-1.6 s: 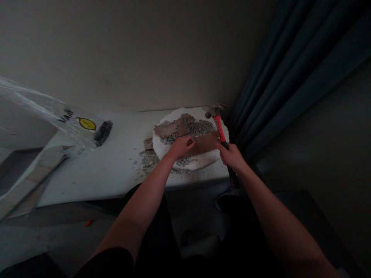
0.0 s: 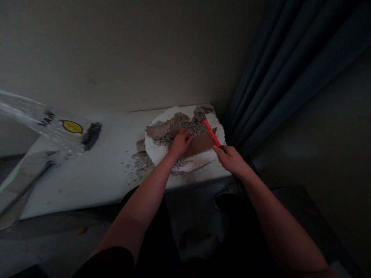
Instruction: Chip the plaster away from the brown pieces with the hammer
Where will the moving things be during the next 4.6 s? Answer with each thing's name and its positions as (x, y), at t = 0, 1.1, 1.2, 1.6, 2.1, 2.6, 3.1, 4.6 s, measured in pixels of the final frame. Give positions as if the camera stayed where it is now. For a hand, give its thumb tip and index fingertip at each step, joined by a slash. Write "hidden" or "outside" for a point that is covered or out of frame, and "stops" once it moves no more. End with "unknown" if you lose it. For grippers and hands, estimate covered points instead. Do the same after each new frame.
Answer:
red and black claw hammer: (214, 138) (212, 144) (212, 143) (211, 145) (211, 142) (210, 145) (209, 148) (203, 130)
left hand: (193, 137)/(193, 138) (193, 138)/(193, 139) (193, 138)/(193, 139) (193, 138)/(192, 139) (193, 138)/(192, 140) (190, 138)/(189, 132) (185, 137)/(188, 128) (218, 208)/(222, 198)
right hand: (213, 147)/(219, 157) (208, 152)/(213, 163) (209, 152)/(213, 162) (209, 151)/(215, 162) (208, 151)/(213, 161) (208, 153)/(211, 162) (207, 154)/(211, 163) (202, 133)/(210, 131)

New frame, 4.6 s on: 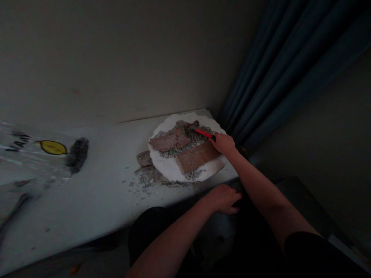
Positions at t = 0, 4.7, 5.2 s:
right hand: (209, 139)/(215, 137) (203, 146)/(203, 148) (203, 146)/(203, 148)

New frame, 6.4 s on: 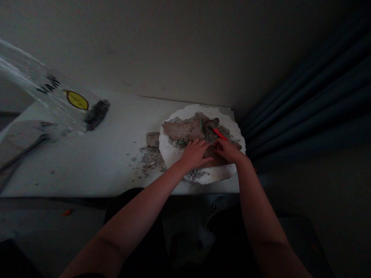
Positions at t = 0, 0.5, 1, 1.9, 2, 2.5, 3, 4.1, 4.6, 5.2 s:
left hand: (212, 158)/(210, 146) (213, 161)/(210, 148) (213, 160)/(210, 149) (213, 168)/(214, 145) (213, 167)/(214, 145) (215, 166)/(218, 145) (212, 165)/(207, 148) stops
right hand: (215, 151)/(214, 149) (214, 153)/(214, 150) (215, 149)/(213, 150) (216, 162)/(211, 148) (215, 165)/(210, 148) stops

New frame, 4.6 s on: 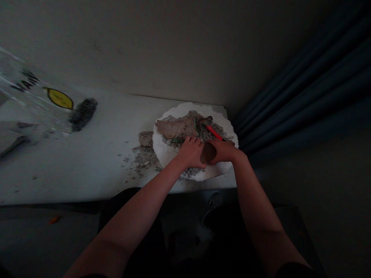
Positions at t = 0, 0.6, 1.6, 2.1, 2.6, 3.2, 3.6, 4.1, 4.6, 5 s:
right hand: (210, 165)/(205, 144) (210, 164)/(205, 146) (210, 165)/(207, 147) (209, 164)/(205, 144) (211, 150)/(208, 140) (209, 146)/(209, 146) stops

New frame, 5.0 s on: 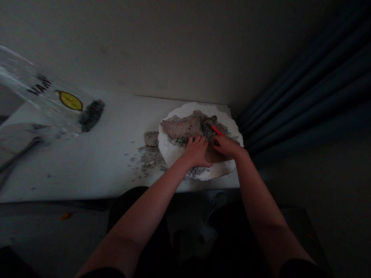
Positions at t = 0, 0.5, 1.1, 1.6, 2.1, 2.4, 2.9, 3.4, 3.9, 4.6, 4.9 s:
left hand: (211, 164)/(208, 146) (212, 164)/(207, 146) (211, 165)/(208, 146) (212, 164)/(207, 146) (211, 165)/(208, 145) (211, 165)/(207, 145) (211, 165)/(208, 145) (211, 165)/(208, 146) (214, 151)/(209, 142) (165, 172)/(162, 172) (168, 172)/(164, 167)

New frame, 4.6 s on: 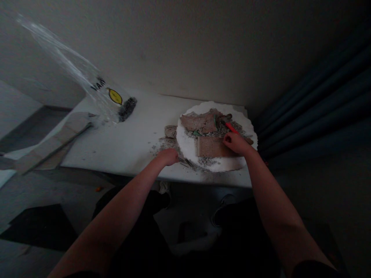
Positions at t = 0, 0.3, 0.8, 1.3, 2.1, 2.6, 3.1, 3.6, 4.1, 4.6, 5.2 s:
left hand: (179, 161)/(177, 161) (181, 162)/(179, 157) (178, 157)/(176, 156) (174, 154)/(173, 155) (195, 142)/(195, 144) (202, 146)/(200, 149) (201, 145)/(199, 148) (201, 145)/(199, 148) (202, 146)/(199, 149) (202, 147)/(200, 150) (204, 147)/(202, 150)
right hand: (224, 141)/(225, 143) (224, 141)/(224, 143) (224, 141)/(224, 144) (224, 140)/(224, 141) (212, 142)/(213, 143) (220, 136)/(222, 137) (223, 141)/(222, 144) stops

